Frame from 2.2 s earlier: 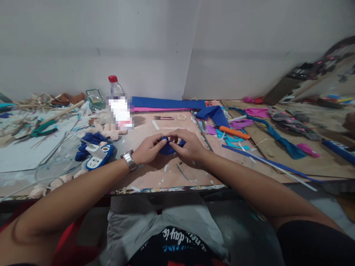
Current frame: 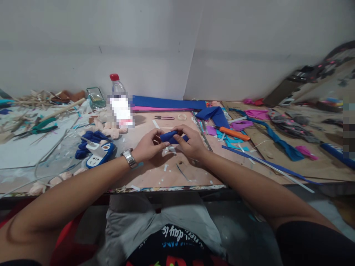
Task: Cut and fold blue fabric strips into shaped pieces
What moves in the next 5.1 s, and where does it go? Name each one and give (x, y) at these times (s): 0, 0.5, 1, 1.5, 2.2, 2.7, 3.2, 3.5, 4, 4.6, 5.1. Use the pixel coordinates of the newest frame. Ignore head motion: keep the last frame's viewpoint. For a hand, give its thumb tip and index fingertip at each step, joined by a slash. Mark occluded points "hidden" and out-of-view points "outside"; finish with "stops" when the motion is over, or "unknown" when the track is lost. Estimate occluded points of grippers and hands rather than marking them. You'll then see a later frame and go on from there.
small blue fabric piece: (171, 137) (173, 140) (170, 142) (169, 141) (174, 144) (174, 144) (172, 144) (173, 144) (170, 144) stops
left hand: (170, 143)/(166, 138) (168, 139)/(169, 136) (170, 140)/(166, 140) (168, 137)/(168, 135) (170, 142)/(167, 137) (170, 140)/(170, 134) (170, 139)/(165, 133) (174, 145)/(171, 136) (169, 138)/(168, 137) (171, 142)/(168, 139) (169, 140)/(171, 131)
right hand: (174, 135)/(171, 132) (169, 140)/(167, 137) (169, 142)/(164, 138) (169, 142)/(168, 131) (170, 142)/(168, 133) (169, 142)/(168, 133) (169, 142)/(167, 138) (167, 145)/(170, 140) (169, 142)/(171, 140) (171, 141)/(169, 140) (169, 143)/(164, 139)

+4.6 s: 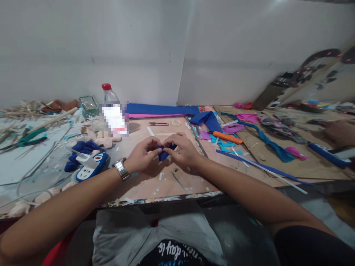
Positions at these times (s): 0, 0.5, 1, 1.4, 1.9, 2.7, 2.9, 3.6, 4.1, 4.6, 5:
small blue fabric piece: (164, 153) (162, 154) (162, 147) (163, 145) (163, 146) (164, 147) (163, 148) (161, 153) (161, 152) (163, 147) (163, 145)
left hand: (164, 149)/(161, 147) (162, 148)/(164, 139) (163, 153)/(164, 143) (164, 150)/(162, 152) (164, 149)/(163, 144) (163, 147)/(165, 141) (163, 147)/(165, 142) (162, 147)/(163, 144) (162, 146)/(161, 139) (163, 149)/(162, 143) (163, 149)/(165, 143)

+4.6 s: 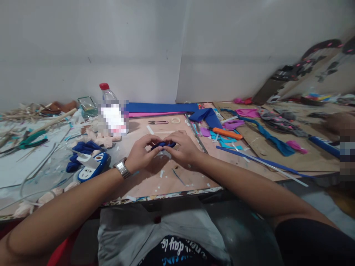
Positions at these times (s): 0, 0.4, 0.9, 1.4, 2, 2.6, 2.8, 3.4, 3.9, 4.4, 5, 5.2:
right hand: (162, 147)/(162, 144) (162, 146)/(163, 144) (163, 146)/(165, 144) (162, 147)/(166, 146) (164, 146)/(165, 146) (162, 146)/(164, 143) (162, 147)/(164, 144) (163, 145)/(165, 144) (162, 148)/(157, 144) (164, 142)/(164, 140) (169, 137)/(168, 137) (171, 134)/(169, 135)

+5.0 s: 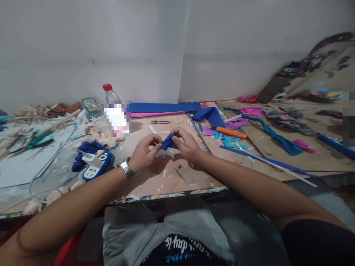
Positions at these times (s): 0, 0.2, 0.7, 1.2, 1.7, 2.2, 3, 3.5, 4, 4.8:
left hand: (162, 144)/(162, 144) (163, 145)/(161, 146) (162, 144)/(162, 141) (163, 147)/(162, 147) (167, 146)/(163, 147) (167, 147)/(164, 140) (166, 146)/(163, 141) (165, 144)/(162, 140) (163, 143)/(166, 139) (169, 150)/(169, 137)
right hand: (172, 137)/(171, 137) (174, 134)/(172, 135) (173, 136)/(172, 137) (173, 136)/(171, 138) (169, 140)/(170, 141) (166, 144)/(168, 144) (167, 143)/(169, 144) (167, 144)/(170, 146) (166, 146)/(169, 144) (166, 146)/(166, 142)

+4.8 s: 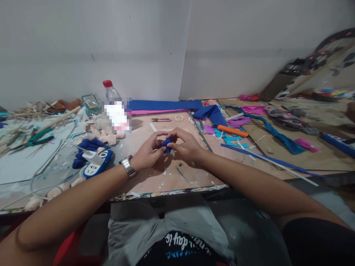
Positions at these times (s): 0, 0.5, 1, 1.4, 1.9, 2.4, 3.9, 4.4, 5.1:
small blue fabric piece: (166, 145) (168, 144) (167, 139) (167, 140) (167, 140) (168, 140) (166, 141) (164, 139) (156, 130)
left hand: (169, 148)/(170, 134) (171, 149)/(169, 136) (162, 136)/(160, 141) (162, 136)/(160, 141) (162, 136)/(160, 141) (165, 138)/(161, 142) (169, 147)/(168, 150) (166, 140)/(165, 147) (157, 130)/(158, 139)
right hand: (166, 144)/(167, 140) (165, 147)/(163, 142) (168, 142)/(169, 135) (168, 141)/(170, 140) (168, 142)/(171, 140) (168, 143)/(171, 140) (166, 144)/(167, 144) (163, 142)/(169, 144) (161, 136)/(155, 135)

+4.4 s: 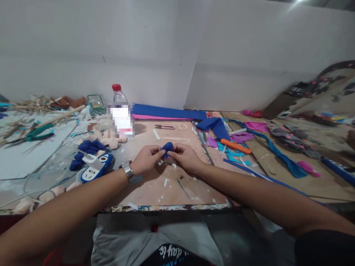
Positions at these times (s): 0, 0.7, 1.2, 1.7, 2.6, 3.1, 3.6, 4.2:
small blue fabric piece: (168, 149) (159, 139) (160, 140) (163, 141) (161, 147) (163, 149) stops
left hand: (169, 151)/(167, 157) (161, 139)/(160, 148) (163, 144)/(161, 148) (164, 147)/(164, 150) (162, 146)/(161, 149) (164, 148)/(162, 152) stops
right hand: (166, 153)/(171, 154) (164, 145)/(158, 144) (162, 145)/(161, 146) (161, 148)/(159, 137) (160, 147)/(162, 148) stops

